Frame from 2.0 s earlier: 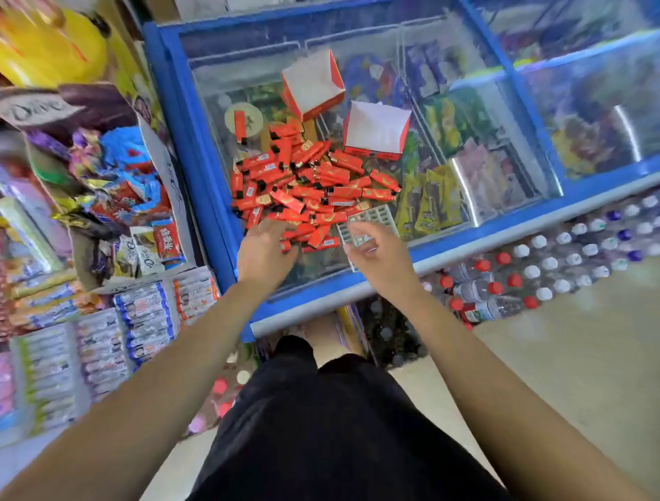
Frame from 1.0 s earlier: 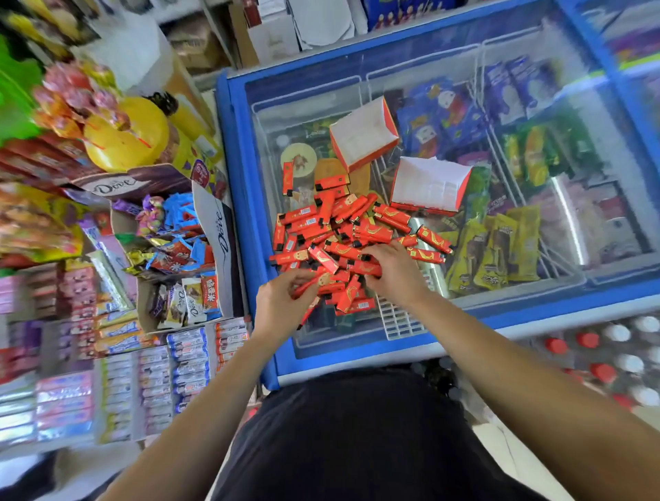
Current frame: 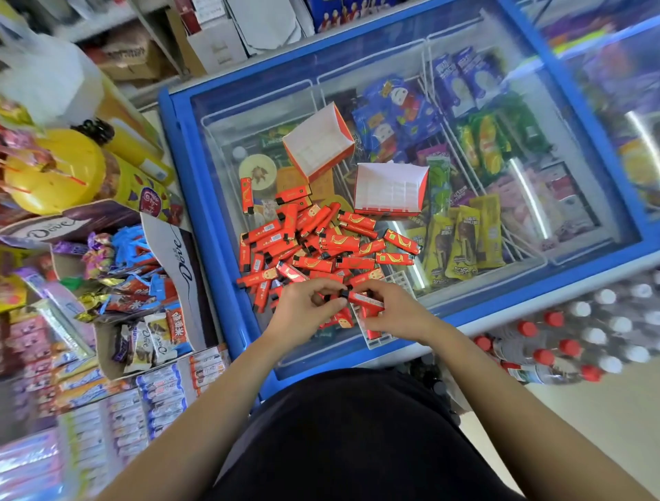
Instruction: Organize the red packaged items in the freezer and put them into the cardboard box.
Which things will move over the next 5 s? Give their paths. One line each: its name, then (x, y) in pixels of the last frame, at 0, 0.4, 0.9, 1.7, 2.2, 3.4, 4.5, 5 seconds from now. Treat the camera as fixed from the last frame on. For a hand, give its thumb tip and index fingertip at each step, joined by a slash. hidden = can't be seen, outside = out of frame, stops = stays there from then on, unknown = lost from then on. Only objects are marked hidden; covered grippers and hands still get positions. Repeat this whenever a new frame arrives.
red lighter: (330, 296) (322, 235) (288, 133) (283, 133) (291, 137) hidden (317, 159) (317, 159)
red lighter: (364, 301) (384, 269) (372, 207) (368, 207) (362, 197) (316, 155) hidden hidden
left hand: (342, 301)/(345, 289) (311, 234)/(308, 228) (285, 125)/(286, 129) (275, 124)/(275, 128) (282, 136)/(280, 148) (285, 177)/(284, 162) (334, 246)/(329, 233) (311, 284)/(309, 274)
right hand: (360, 320)/(350, 296) (386, 260)/(386, 251) (374, 197)/(376, 195) (368, 199)/(371, 194) (367, 194)/(373, 183) (323, 156)/(316, 153) (385, 273)/(387, 266) (364, 290)/(361, 282)

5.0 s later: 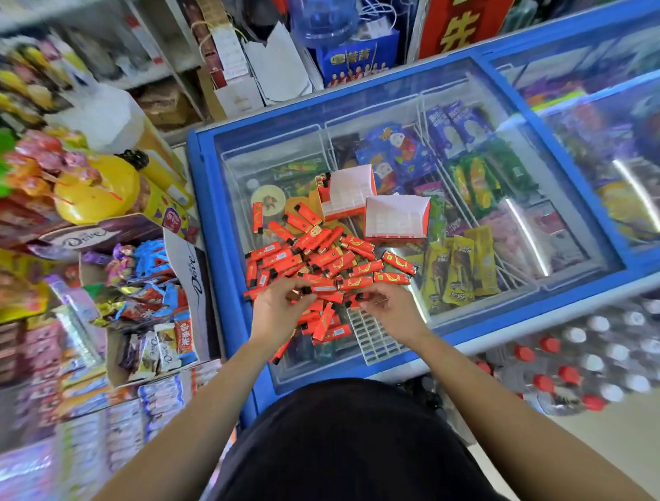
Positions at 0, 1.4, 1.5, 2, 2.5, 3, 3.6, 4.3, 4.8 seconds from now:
red lighter: (299, 292) (288, 313) (289, 312) (296, 310) (289, 314) (292, 312) (302, 212) (326, 181) hidden
red lighter: hidden hidden hidden hidden hidden (344, 265) (358, 256) (388, 245) (394, 241)
left hand: (313, 297)/(312, 287) (304, 316)/(301, 305) (304, 314)/(300, 304) (312, 314)/(310, 303) (304, 317)/(301, 306) (306, 314)/(301, 303) (312, 212)/(311, 206) (318, 192)/(318, 192) (349, 203)/(347, 193)
right hand: (363, 306)/(361, 298) (358, 281)/(355, 253) (359, 281)/(358, 254) (360, 280)/(358, 257) (347, 279)/(341, 253) (349, 273)/(349, 263) (356, 262)/(360, 255) (382, 253)/(381, 261) (388, 250)/(383, 252)

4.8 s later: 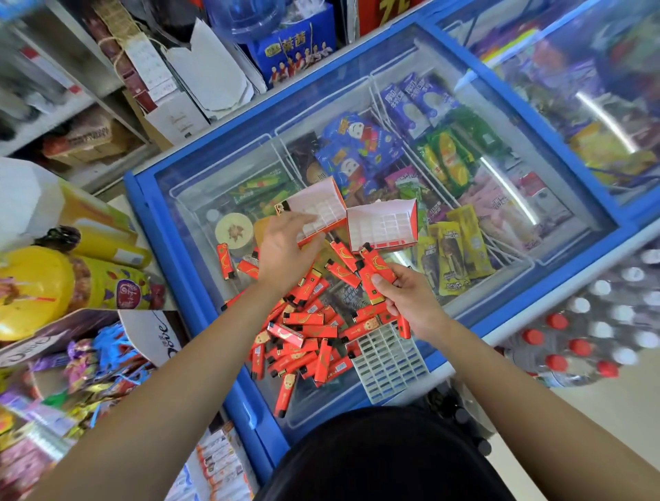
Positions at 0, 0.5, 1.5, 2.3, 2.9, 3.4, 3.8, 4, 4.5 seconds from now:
red and white cardboard display box: (315, 210) (315, 210) (313, 211) (315, 211) (313, 213) (316, 222) (313, 215) (310, 217) (307, 222)
red lighter: (377, 263) (338, 253) (288, 222) hidden hidden hidden hidden hidden hidden
red lighter: (369, 282) (361, 285) (367, 213) (353, 222) stops
red lighter: hidden hidden hidden (384, 255) (383, 249) (342, 221) (310, 241) (309, 244) (309, 253)
left hand: (319, 233)/(314, 221) (323, 254)/(322, 249) (293, 232)/(288, 229) (291, 230)/(279, 202) (292, 237)/(280, 212) (301, 246)/(289, 223) (296, 243)/(288, 220) (296, 242)/(290, 222) (286, 245)/(283, 220)
right hand: (373, 276)/(369, 277) (359, 287)/(356, 276) (377, 217)/(374, 205) (373, 241)/(365, 222) (384, 244)/(378, 228) (348, 215)/(337, 199) (319, 234)/(307, 226) (321, 239)/(309, 231) (322, 252)/(314, 248)

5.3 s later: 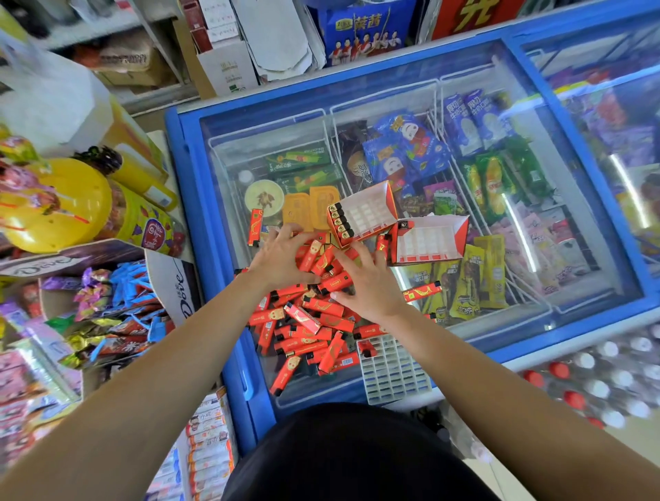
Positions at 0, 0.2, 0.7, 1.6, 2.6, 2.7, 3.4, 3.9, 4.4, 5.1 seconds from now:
red lighter: (336, 282) (335, 282) (351, 281) (392, 260) (348, 205) stops
bunch of red lighters: (309, 255) (307, 251) (319, 258) (322, 267) (319, 278) (320, 278) (310, 265) (320, 275) (321, 291) (332, 284)
red lighter: hidden hidden hidden hidden hidden hidden (331, 261) (399, 256) (416, 238) (407, 240)
left hand: (320, 281)/(317, 233) (315, 278)/(305, 235) (328, 278)/(312, 245) (326, 277)/(326, 268) (312, 289)/(304, 301) (310, 287)/(303, 301) (324, 268)/(325, 275) (330, 282)/(331, 292) (335, 297)/(327, 312) (349, 288)/(345, 301)
right hand: (332, 294)/(337, 250) (335, 294)/(338, 255) (356, 295)/(355, 276) (393, 262)/(388, 261) (358, 206)/(353, 188) (361, 204)/(357, 182) (337, 259)/(327, 232) (400, 268)/(400, 259) (417, 250)/(413, 233) (412, 264)/(417, 243)

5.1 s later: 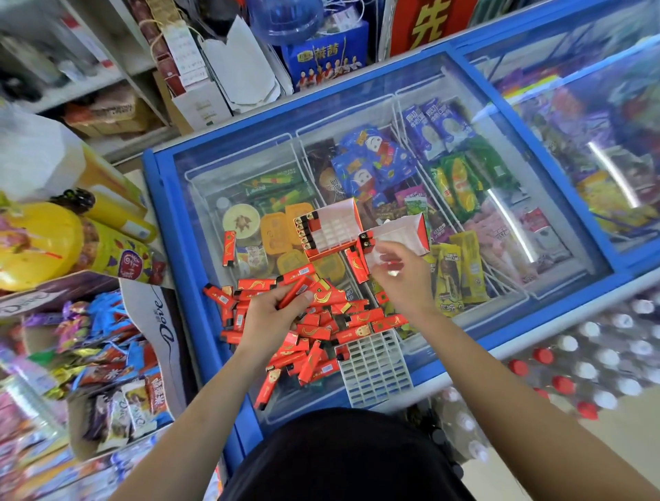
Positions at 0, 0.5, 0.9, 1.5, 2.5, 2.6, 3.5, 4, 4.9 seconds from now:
bunch of red lighters: (294, 291) (315, 294) (314, 296) (313, 292) (301, 298) (300, 299) (291, 305) (292, 307) (284, 295)
red lighter: hidden (347, 307) (351, 311) (373, 305) (372, 254) (372, 253) (368, 251) hidden hidden
red lighter: hidden hidden hidden hidden hidden hidden (385, 261) (380, 296) (315, 220)
left hand: (310, 293)/(309, 306) (313, 307)/(327, 304) (320, 301)/(319, 292) (323, 296)/(322, 275) (312, 303)/(302, 295) (311, 303)/(302, 295) (304, 307)/(293, 301) (305, 309)/(294, 303) (289, 300)/(284, 293)
right hand: (372, 264)/(375, 244) (345, 309)/(341, 298) (350, 322)/(346, 305) (368, 304)/(369, 285) (379, 267)/(377, 245) (378, 268)/(377, 241) (393, 259)/(394, 247) (380, 275)/(372, 243) (323, 224)/(320, 215)

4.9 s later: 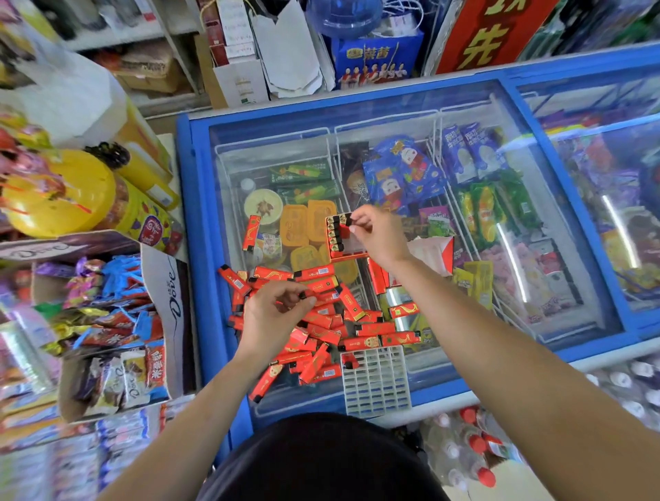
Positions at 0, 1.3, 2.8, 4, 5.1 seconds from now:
bunch of red lighters: (307, 293) (345, 353) hidden hidden hidden
red lighter: hidden hidden hidden (263, 286) (348, 279)
bunch of red lighters: hidden hidden (313, 309) (342, 276) (414, 304)
left hand: (311, 299)/(308, 292) (357, 363)/(355, 358) (290, 325)/(292, 296) (267, 292)/(268, 278) (339, 274)/(339, 265)
right hand: (354, 228)/(353, 219) (370, 360)/(369, 351) (298, 334)/(311, 272) (339, 284)/(337, 280) (403, 304)/(409, 325)

